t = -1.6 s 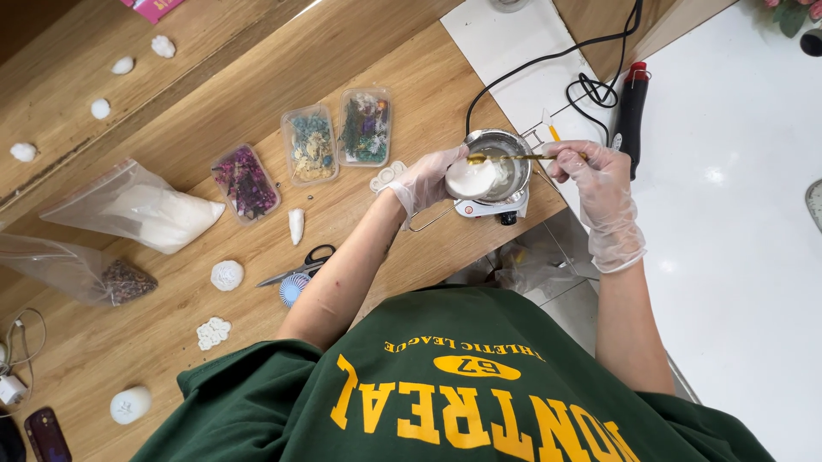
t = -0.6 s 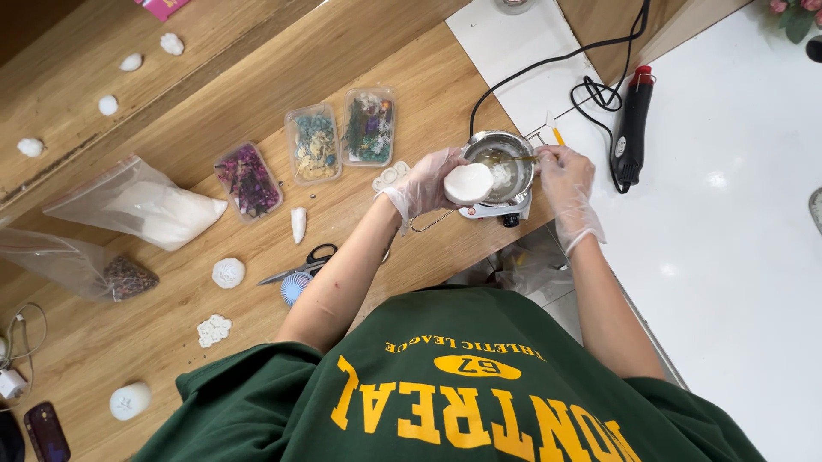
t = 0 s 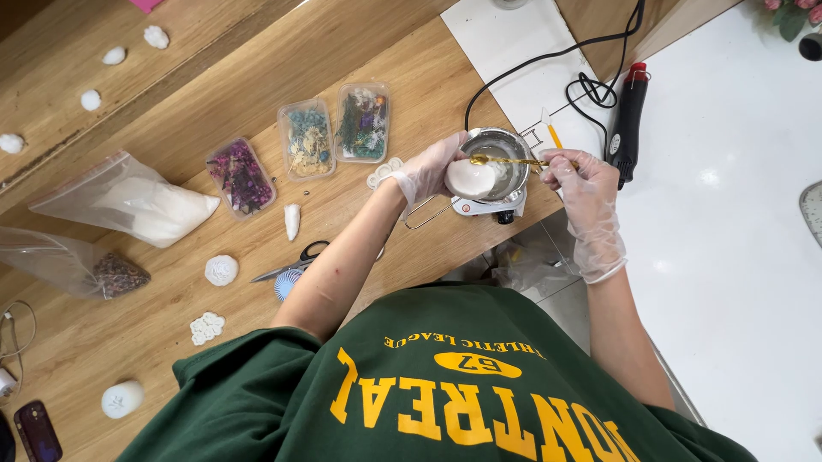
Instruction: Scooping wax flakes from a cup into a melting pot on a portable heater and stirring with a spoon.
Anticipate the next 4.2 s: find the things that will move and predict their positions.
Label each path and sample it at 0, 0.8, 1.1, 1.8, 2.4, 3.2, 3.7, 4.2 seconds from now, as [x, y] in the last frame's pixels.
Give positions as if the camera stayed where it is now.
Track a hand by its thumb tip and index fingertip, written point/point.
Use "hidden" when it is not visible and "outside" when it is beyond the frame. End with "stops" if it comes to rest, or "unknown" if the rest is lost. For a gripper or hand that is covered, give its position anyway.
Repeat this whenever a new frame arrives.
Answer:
small white wax cup: [470, 177] [477, 170] [478, 174] [478, 173] [477, 170] [472, 164] [475, 151] [484, 145]
gold spoon: [511, 160] [517, 155] [517, 161] [522, 154] [530, 143] [525, 165] [531, 161] [549, 166]
left hand: [469, 133]/[483, 157] [469, 126]/[480, 153] [475, 128]/[496, 147] [474, 124]/[492, 146] [475, 126]/[493, 141] [469, 142]/[479, 147] [472, 133]/[474, 128] [481, 141]/[481, 116]
right hand: [555, 160]/[544, 156] [559, 160]/[548, 154] [558, 162]/[546, 158] [568, 155]/[557, 149] [578, 145]/[567, 142] [570, 166]/[559, 164] [579, 169]/[569, 163] [586, 171]/[572, 169]

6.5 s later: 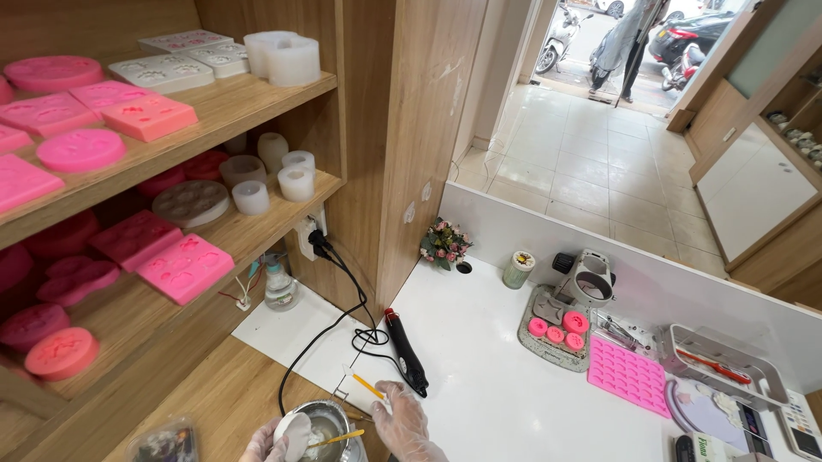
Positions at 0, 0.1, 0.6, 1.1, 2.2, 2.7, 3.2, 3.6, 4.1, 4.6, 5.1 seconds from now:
right hand: [375, 406]/[379, 388] [377, 405]/[378, 390] [381, 403]/[381, 390] [399, 372]/[396, 363] [699, 175]/[666, 182] unknown

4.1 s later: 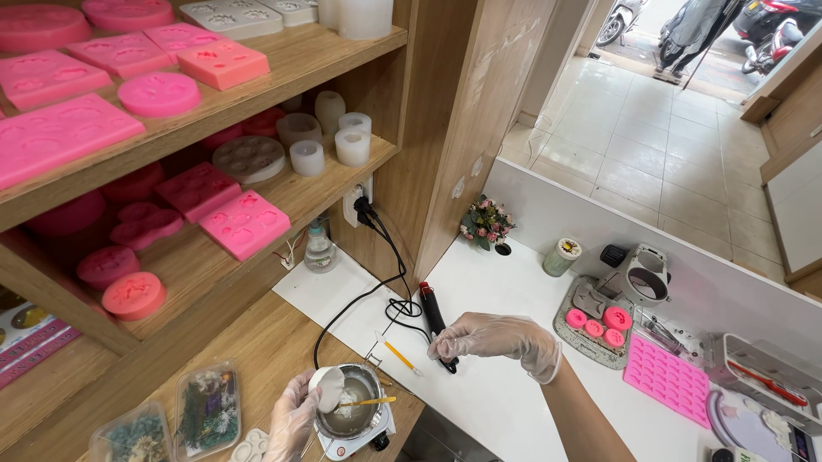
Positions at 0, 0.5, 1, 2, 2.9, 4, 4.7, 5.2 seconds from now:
small white wax cup: [326, 388] [327, 388] [327, 386] [325, 382] [265, 434] [288, 419] [336, 393] [334, 394]
wooden-handled pick tool: hidden hidden hidden hidden hidden [475, 353] [383, 369] [371, 369]
left hand: [317, 388]/[315, 374] [317, 387]/[314, 373] [317, 386]/[314, 370] [307, 385]/[309, 371] [239, 442]/[246, 427] [249, 423]/[282, 401] [308, 386]/[332, 373] [309, 388]/[326, 376]
right hand: [442, 351]/[434, 357] [443, 356]/[438, 364] [441, 354]/[435, 359] [406, 372]/[398, 369] [432, 389]/[431, 386] [459, 358]/[460, 359] [365, 379]/[365, 376] [357, 382]/[360, 382]

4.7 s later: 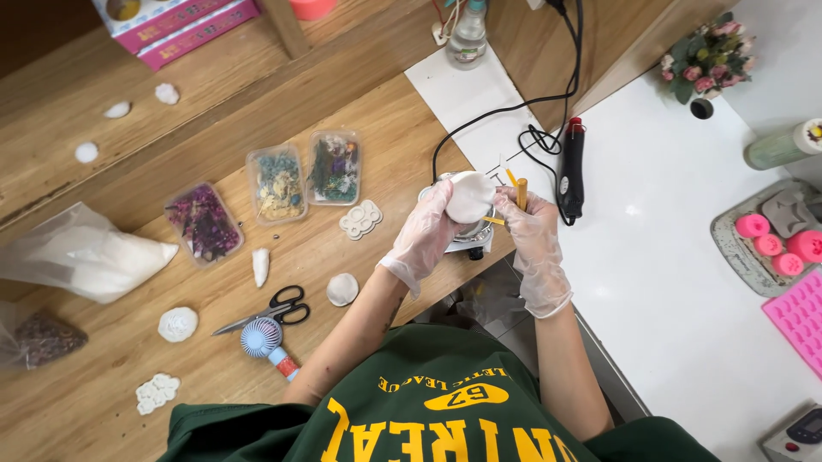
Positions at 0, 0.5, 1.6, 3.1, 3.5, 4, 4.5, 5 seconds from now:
small white wax cup: [469, 198] [463, 199] [436, 196] [465, 200] [465, 202] [465, 204] [464, 207] [465, 211]
wooden-handled pick tool: [520, 195] [510, 190] [510, 173] [556, 165] [553, 165] [544, 164] [536, 165] [535, 166]
left hand: [445, 180]/[470, 178] [442, 183]/[458, 179] [409, 179]/[432, 178] [441, 176]/[474, 182] [442, 176]/[474, 182] [441, 178]/[471, 186] stops
right hand: [498, 197]/[497, 195] [490, 196]/[492, 198] [491, 174]/[489, 183] [538, 159]/[525, 172] [532, 159]/[522, 170] [523, 160]/[514, 168] [511, 162]/[503, 172] [508, 163]/[502, 172]

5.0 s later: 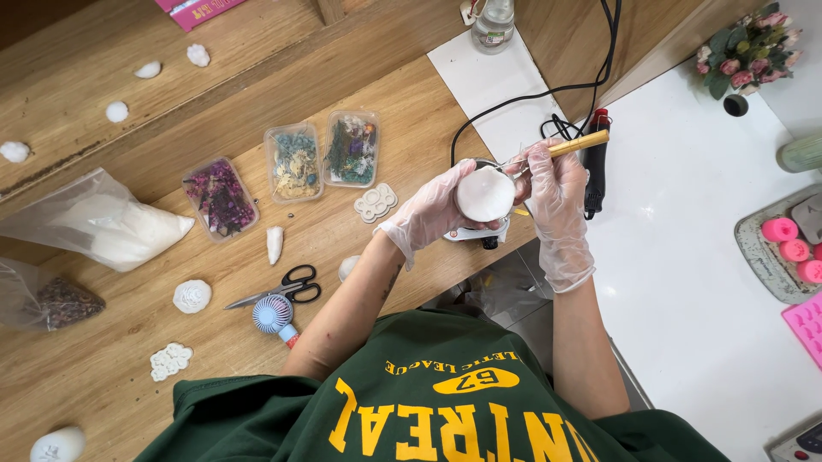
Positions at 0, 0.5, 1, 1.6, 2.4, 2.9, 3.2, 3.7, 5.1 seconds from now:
small white wax cup: [485, 195] [481, 199] [476, 200] [475, 213] [493, 194] [482, 191] [479, 194] [477, 198] [425, 197]
wooden-handled pick tool: [563, 150] [558, 148] [552, 149] [542, 149] [577, 158] [572, 162] [570, 160] [569, 153] [534, 194]
left hand: [469, 159]/[491, 175] [471, 160]/[492, 176] [474, 160]/[492, 187] [486, 177]/[496, 203] [470, 163]/[501, 168] [452, 155]/[502, 162] [463, 152]/[504, 172] [472, 155]/[502, 175] [402, 166]/[434, 177]
right hand: [536, 146]/[527, 156] [533, 147]/[523, 159] [527, 150]/[517, 161] [522, 149]/[513, 171] [556, 152]/[539, 165] [552, 155]/[537, 167] [553, 154]/[537, 168] [552, 152]/[537, 165] [512, 201]/[509, 203]

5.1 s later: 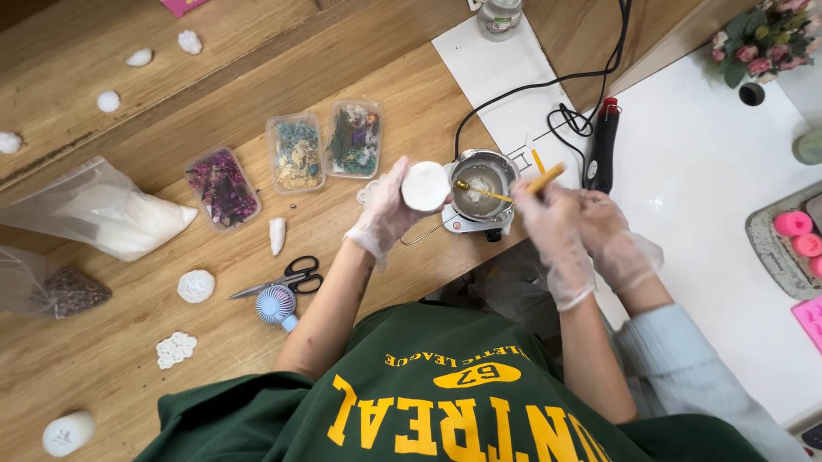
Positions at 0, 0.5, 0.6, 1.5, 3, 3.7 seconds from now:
small white wax cup: [425, 187] [393, 186] [394, 185] [417, 187] [433, 183] [433, 183]
wooden-handled pick tool: [537, 184] [434, 242] [428, 235] [391, 235] stops
left hand: [401, 156]/[434, 167] [366, 163]/[388, 168] [369, 162]/[389, 167] [419, 169]/[413, 163] [424, 201]/[432, 200] [407, 200]/[415, 197]
right hand: [514, 191]/[511, 194] [426, 259]/[435, 260] [424, 254]/[432, 253] [529, 280]/[521, 278] outside outside

